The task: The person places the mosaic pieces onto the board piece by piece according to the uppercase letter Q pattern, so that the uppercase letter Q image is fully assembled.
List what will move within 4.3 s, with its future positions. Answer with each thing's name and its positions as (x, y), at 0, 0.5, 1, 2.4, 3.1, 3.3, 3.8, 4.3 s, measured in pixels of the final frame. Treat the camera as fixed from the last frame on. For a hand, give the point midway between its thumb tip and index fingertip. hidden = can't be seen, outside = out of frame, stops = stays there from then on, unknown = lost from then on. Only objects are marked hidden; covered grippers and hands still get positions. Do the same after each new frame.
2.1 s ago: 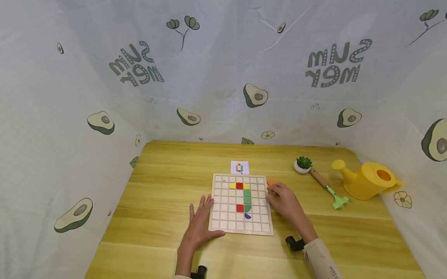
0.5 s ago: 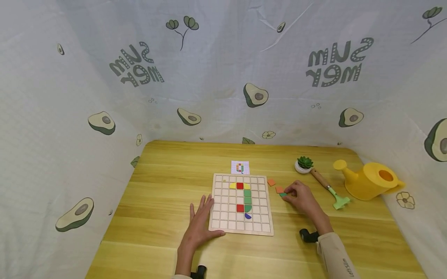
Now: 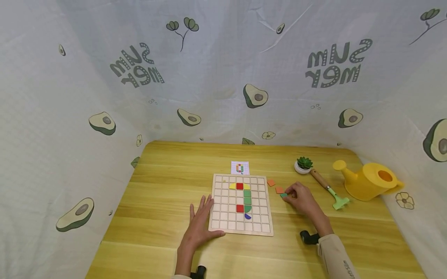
green quarter-circle mosaic piece: (284, 195) (285, 196) (285, 197) (256, 202) (240, 206) (235, 207) stops
right hand: (294, 198) (296, 198) (295, 198) (266, 203) (248, 207) (244, 208) (240, 210) (240, 209)

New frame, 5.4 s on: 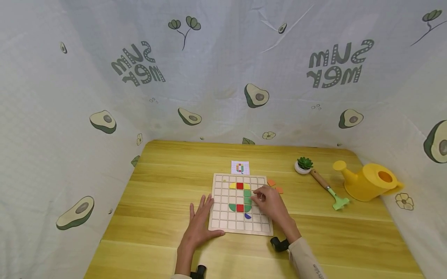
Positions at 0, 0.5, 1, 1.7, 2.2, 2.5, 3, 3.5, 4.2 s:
orange square mosaic piece: (279, 189) (279, 189) (279, 190) (278, 191) (279, 191) (279, 190) (274, 193) (261, 194) (242, 195)
right hand: (261, 198) (282, 193) (288, 191) (289, 193) (290, 193) (290, 192) (285, 191) (272, 193) (252, 195)

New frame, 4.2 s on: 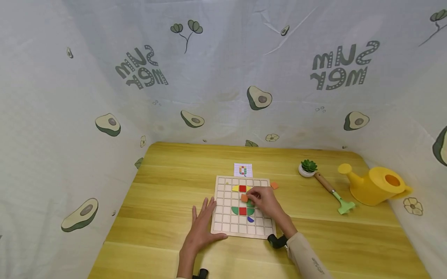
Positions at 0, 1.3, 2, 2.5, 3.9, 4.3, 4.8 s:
orange square mosaic piece: (244, 198) (234, 203) stops
right hand: (255, 198) (243, 205) (251, 199) (273, 190) (284, 187) stops

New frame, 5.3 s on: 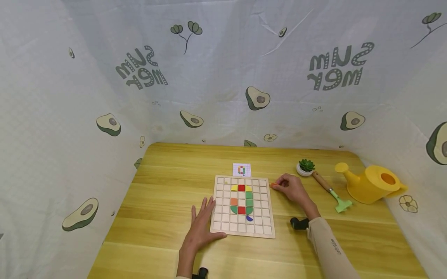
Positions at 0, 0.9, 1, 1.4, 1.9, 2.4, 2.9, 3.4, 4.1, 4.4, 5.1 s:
orange square mosaic piece: (274, 185) (264, 187) (263, 187) (252, 190) (241, 193) (237, 194) stops
right hand: (284, 187) (275, 185) (273, 185) (261, 188) (250, 191) (246, 193) (244, 194) (242, 195) (242, 196) (241, 193) (239, 191)

